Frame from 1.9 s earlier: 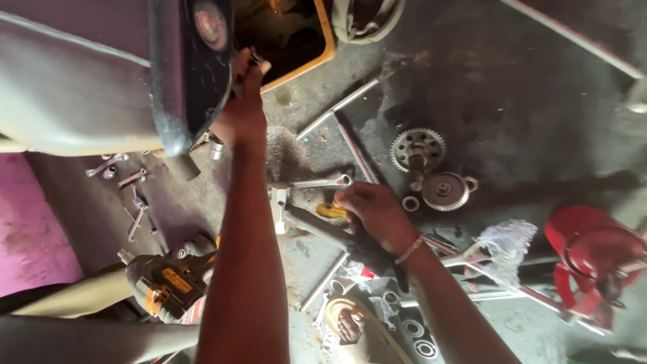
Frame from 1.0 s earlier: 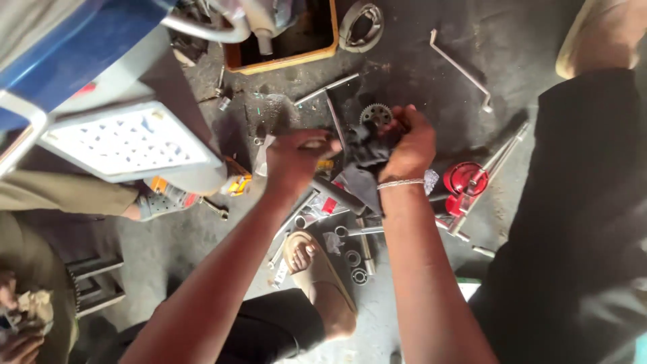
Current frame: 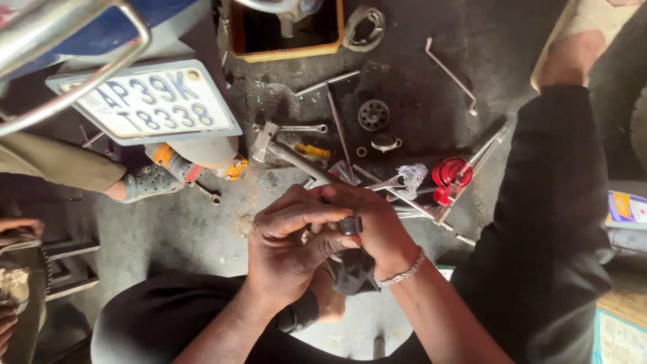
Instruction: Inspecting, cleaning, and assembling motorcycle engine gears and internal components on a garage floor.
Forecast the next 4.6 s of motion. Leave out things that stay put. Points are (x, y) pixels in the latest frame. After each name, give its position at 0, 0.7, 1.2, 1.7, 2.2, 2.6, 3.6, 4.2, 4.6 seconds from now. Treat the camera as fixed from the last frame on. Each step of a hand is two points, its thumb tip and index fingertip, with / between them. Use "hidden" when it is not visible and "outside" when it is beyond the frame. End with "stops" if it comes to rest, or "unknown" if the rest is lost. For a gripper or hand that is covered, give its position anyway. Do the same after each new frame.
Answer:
black cleaning rag: (353, 269) (349, 222) (365, 217) (336, 174) (317, 213) (322, 239) (307, 175) (341, 243) (337, 233)
small metal rocker arm: (340, 226) (323, 224) (343, 207) hidden hidden hidden hidden hidden hidden
steel T-handle socket wrench: (337, 121) (337, 121) (337, 121) (337, 121) (337, 121) (337, 121) (337, 121) (343, 118) (341, 105)
left hand: (352, 240)/(345, 212) (351, 226)/(343, 212) (371, 219)/(365, 193) (324, 152)/(341, 158) (239, 93)/(248, 103) (220, 93)/(200, 92) (290, 165)/(309, 181) (354, 221)/(330, 234) (342, 220)/(322, 216)
right hand: (332, 189)/(314, 201) (344, 183)/(331, 177) (372, 168)/(360, 165) (356, 155)/(356, 131) (321, 217)/(322, 195) (329, 242)/(328, 216) (316, 186)/(317, 184) (352, 159)/(362, 151) (335, 132)/(323, 141)

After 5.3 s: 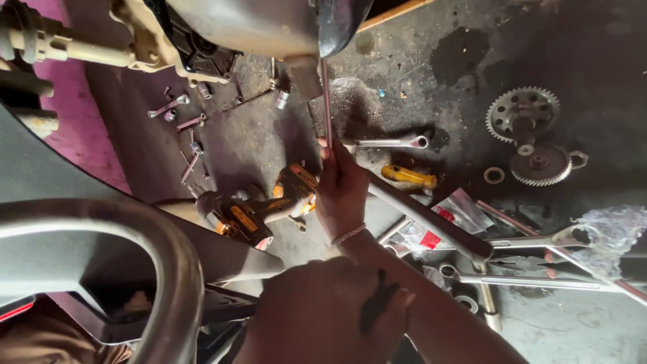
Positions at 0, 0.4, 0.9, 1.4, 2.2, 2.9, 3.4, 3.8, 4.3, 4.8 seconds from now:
black cleaning rag: (376, 305) (388, 315) (394, 321) (401, 324) (400, 325) (396, 325) stops
steel T-handle socket wrench: (327, 101) (311, 103) (322, 118) (327, 111) (319, 115) (321, 111) (326, 105) (324, 107) (328, 107) (332, 103)
left hand: (404, 309)/(367, 302) (413, 321)/(372, 306) (420, 330)/(389, 304) (428, 337)/(390, 307) (428, 340)/(382, 325) (426, 336)/(374, 322) (422, 326)/(377, 324) (420, 341)/(373, 328) stops
right hand: (323, 150)/(321, 138) (322, 153)/(316, 143) (325, 146)/(320, 138) (329, 135)/(325, 126) (326, 145)/(320, 136) (326, 138)/(319, 127) (330, 132)/(325, 122) (327, 133)/(323, 127) (332, 136)/(331, 138) (340, 133)/(335, 121)

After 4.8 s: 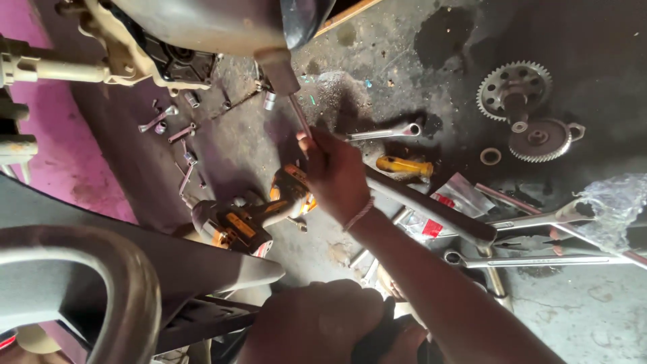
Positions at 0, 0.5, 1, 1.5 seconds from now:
steel T-handle socket wrench: (300, 114) (299, 101) (305, 104) (308, 88)
right hand: (311, 143)/(305, 132) (304, 138)/(300, 130) (308, 133)/(302, 122) (311, 116)/(304, 109)

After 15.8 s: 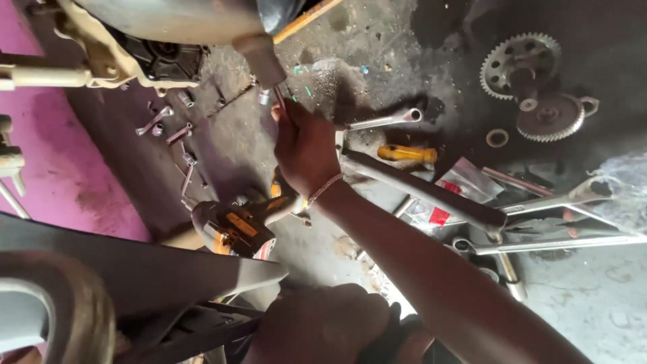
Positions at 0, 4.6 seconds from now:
steel T-handle socket wrench: (280, 99) (383, 134)
right hand: (278, 119)/(273, 114) (291, 193)/(284, 179)

